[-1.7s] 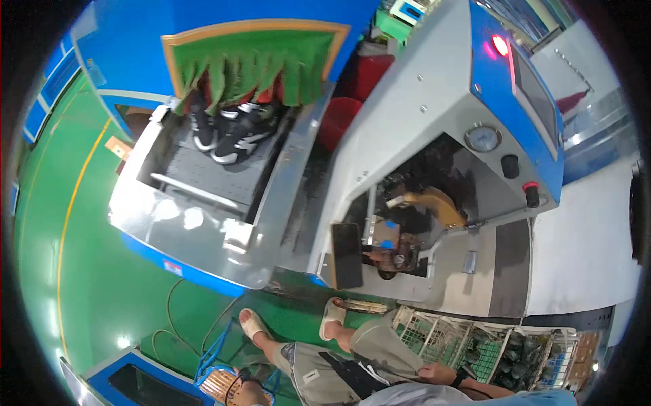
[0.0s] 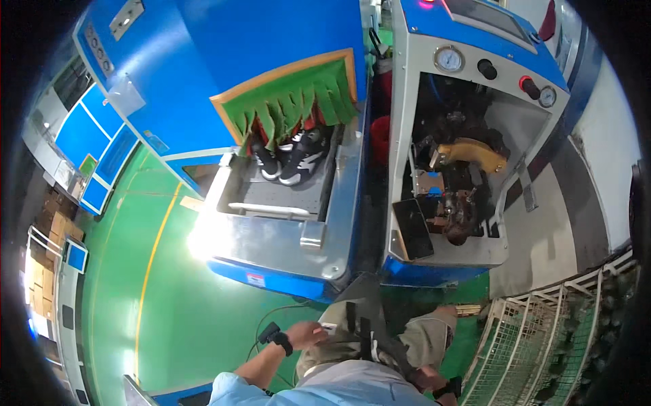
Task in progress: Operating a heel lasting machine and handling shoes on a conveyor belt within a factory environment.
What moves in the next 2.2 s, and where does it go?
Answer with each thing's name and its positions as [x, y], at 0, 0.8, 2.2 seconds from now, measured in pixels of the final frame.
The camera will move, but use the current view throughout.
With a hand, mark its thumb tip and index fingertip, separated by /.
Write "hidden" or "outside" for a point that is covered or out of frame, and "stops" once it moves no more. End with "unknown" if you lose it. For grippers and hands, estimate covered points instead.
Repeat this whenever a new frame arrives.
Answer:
black and white sneaker: [303, 158] [310, 146] [494, 275]
left hand: [326, 337]/[321, 338] [318, 162]/[298, 153] [436, 292]/[441, 299]
right hand: [411, 374]/[410, 372] [428, 369]/[428, 370] [511, 265]/[489, 242]

